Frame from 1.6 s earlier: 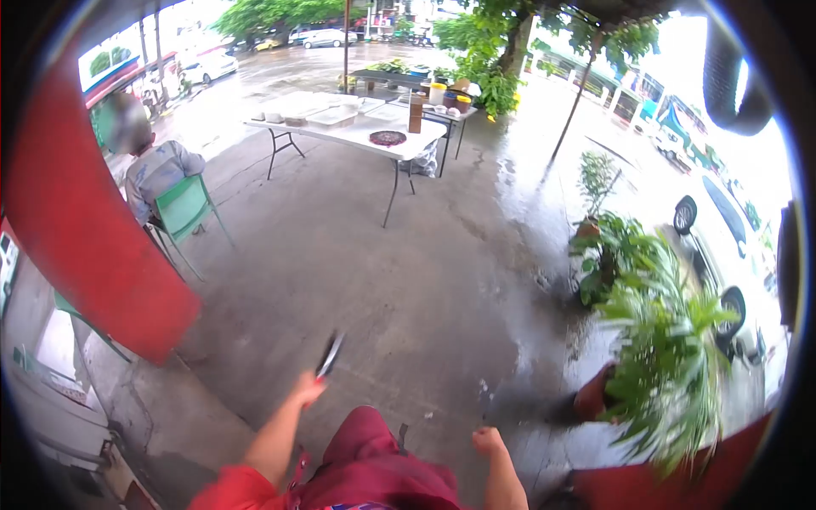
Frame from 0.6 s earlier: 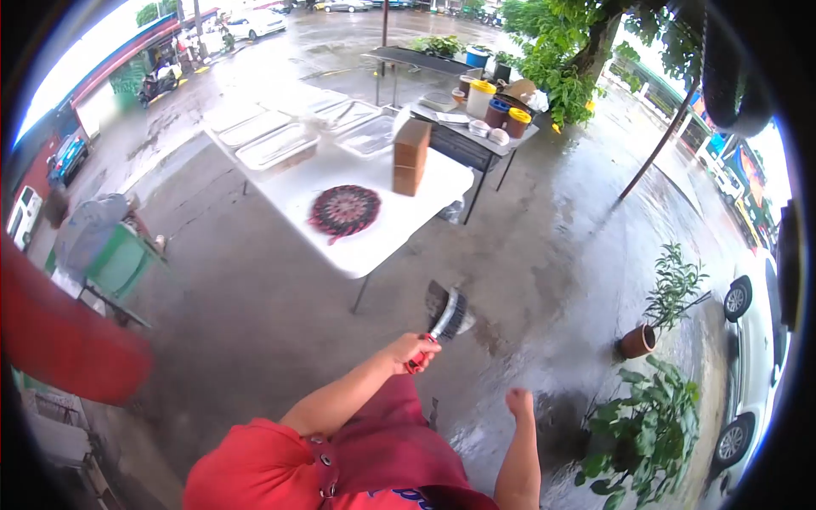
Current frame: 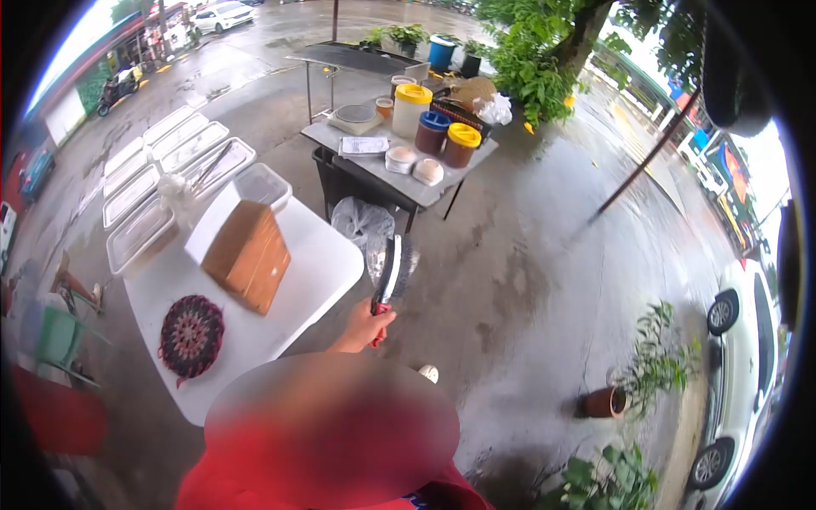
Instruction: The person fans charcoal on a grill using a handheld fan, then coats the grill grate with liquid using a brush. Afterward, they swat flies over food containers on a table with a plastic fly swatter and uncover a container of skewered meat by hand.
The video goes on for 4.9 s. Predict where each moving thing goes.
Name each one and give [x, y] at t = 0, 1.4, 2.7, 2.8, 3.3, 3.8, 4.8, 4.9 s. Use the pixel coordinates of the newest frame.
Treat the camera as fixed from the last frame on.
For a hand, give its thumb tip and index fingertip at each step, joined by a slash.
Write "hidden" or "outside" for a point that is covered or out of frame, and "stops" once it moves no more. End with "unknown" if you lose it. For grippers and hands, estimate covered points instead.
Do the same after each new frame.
wire brush with red handle: [386, 287] [331, 167] [306, 124] [299, 123] [282, 132] [278, 113] [323, 52] [328, 49]
wide metal scraper: [383, 268] [315, 171] [295, 127] [289, 125] [276, 133] [272, 115] [319, 54] [325, 50]
left hand: [390, 315]/[385, 316] [342, 180]/[340, 183] [308, 139]/[304, 140] [300, 137]/[298, 138] [283, 143]/[280, 144] [278, 122]/[275, 124] [316, 57]/[319, 59] [321, 54]/[323, 56]
right hand: [459, 505]/[461, 506] [479, 192]/[479, 197] [514, 169]/[515, 174] [522, 171]/[524, 178] [355, 94]/[356, 96] [469, 88]/[477, 91] [309, 63]/[316, 61] [314, 59]/[321, 57]

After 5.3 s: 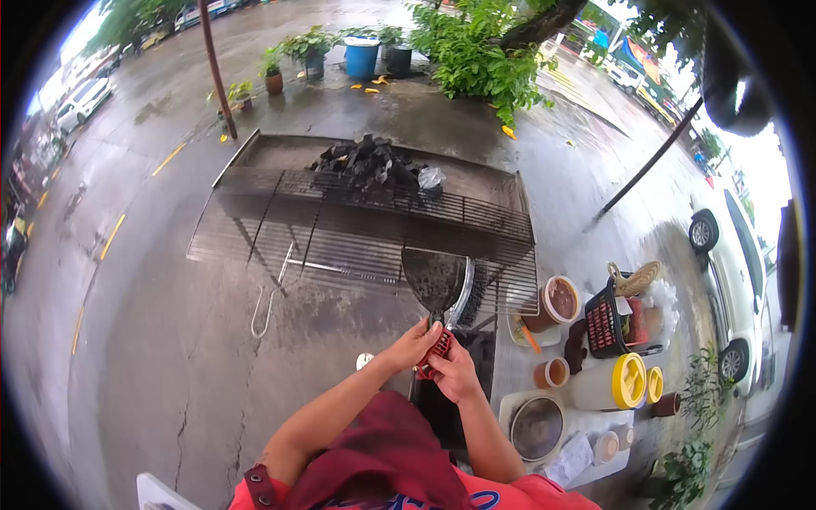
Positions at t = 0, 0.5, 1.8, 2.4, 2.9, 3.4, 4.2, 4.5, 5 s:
wire brush with red handle: [453, 319] [498, 239] [483, 251] stops
wide metal scraper: [433, 283] [481, 228] [447, 195] [391, 130] [395, 144] [388, 157] [409, 148] [408, 158] [380, 147]
wire grill grate: [360, 237] [360, 237] [346, 239] [347, 237] [343, 242] stops
left hand: [443, 324]/[444, 327] [270, 290]/[261, 279] [274, 306]/[263, 298] [265, 317]/[261, 305] stops
right hand: [433, 353]/[434, 330] [495, 265]/[493, 262] [456, 219]/[454, 212] [413, 147]/[415, 140] [417, 159]/[419, 154] [416, 168]/[416, 164] [430, 162]/[432, 158] [431, 170]/[435, 165] [403, 158]/[406, 155]

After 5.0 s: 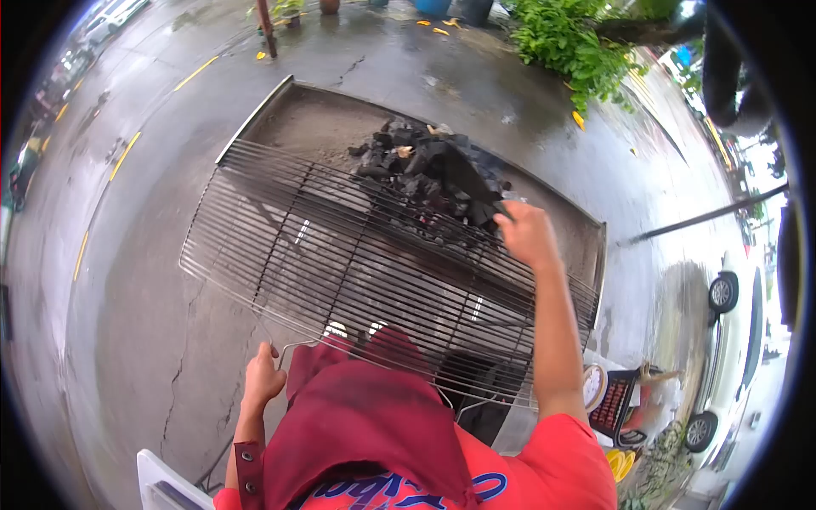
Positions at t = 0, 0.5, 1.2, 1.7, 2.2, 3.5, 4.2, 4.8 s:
wide metal scraper: [471, 180] [457, 157] [460, 141] [484, 149] [461, 136] [458, 138] [464, 152] [483, 154]
right hand: [501, 215]/[504, 206] [482, 200]/[487, 189] [492, 177]/[497, 168] [512, 173]/[515, 165] [493, 158]/[497, 151] [489, 162]/[492, 156] [494, 183]/[496, 175] [513, 181]/[516, 175]

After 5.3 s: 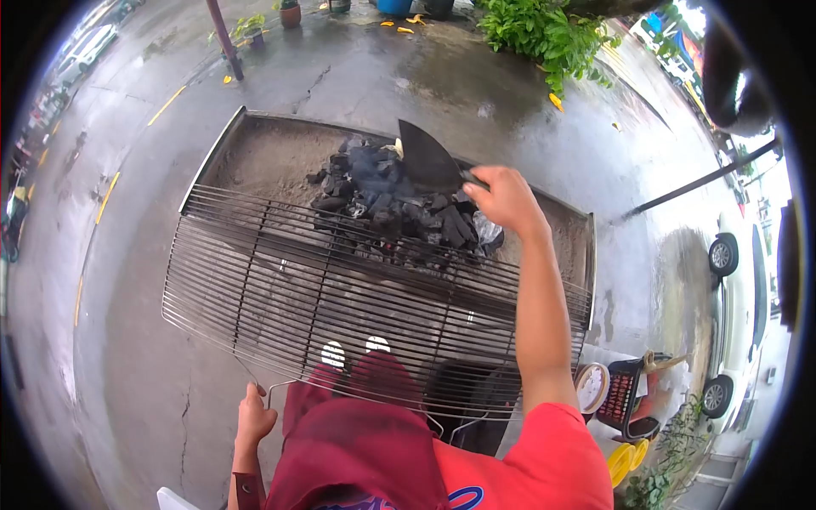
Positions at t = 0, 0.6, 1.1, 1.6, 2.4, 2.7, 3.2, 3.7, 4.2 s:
wide metal scraper: [428, 161] [401, 178] [415, 177] [428, 177] [464, 195] [503, 195] [481, 231] [477, 237] [527, 205]
right hand: [465, 188]/[470, 181] [440, 199]/[445, 190] [454, 212]/[457, 204] [457, 218]/[460, 218] [467, 257]/[479, 256] [508, 244]/[516, 248] [469, 275]/[478, 280] [471, 267]/[483, 274] [502, 259]/[507, 271]

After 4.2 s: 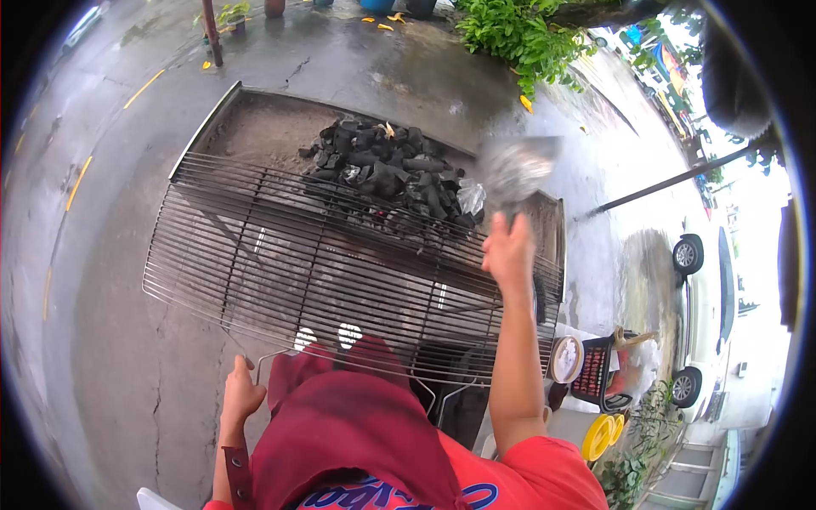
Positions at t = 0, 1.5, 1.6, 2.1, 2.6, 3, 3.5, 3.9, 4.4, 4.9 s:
wide metal scraper: [516, 172] [409, 145] [400, 162] [389, 179] [404, 168] [393, 183] [391, 165] [436, 166] [437, 153] [443, 156]
right hand: [495, 217]/[498, 230] [447, 175]/[442, 160] [445, 179]/[440, 165] [408, 210]/[420, 203] [423, 194]/[434, 205] [418, 211]/[432, 206] [420, 192]/[436, 192] [463, 195]/[475, 192] [461, 187]/[472, 187] [458, 189]/[468, 190]

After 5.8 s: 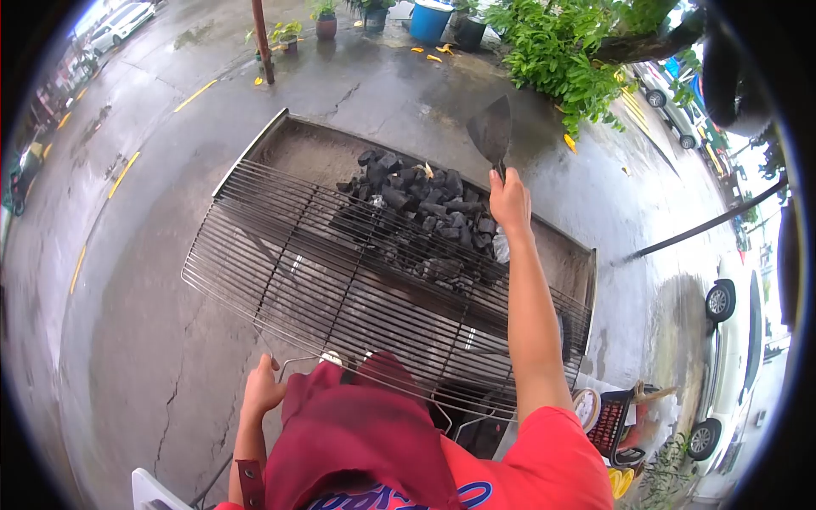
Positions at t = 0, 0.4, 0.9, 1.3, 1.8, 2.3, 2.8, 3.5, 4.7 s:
wide metal scraper: [492, 134] [455, 180] [495, 154] [538, 132] [493, 144] [463, 174] [498, 204] [461, 226] [472, 204]
right hand: [492, 174]/[502, 180] [477, 205]/[489, 202] [481, 193]/[490, 196] [510, 169]/[516, 177] [483, 180]/[494, 188] [472, 209]/[483, 214] [503, 239]/[511, 244] [476, 259]/[490, 258] [500, 220]/[497, 206]

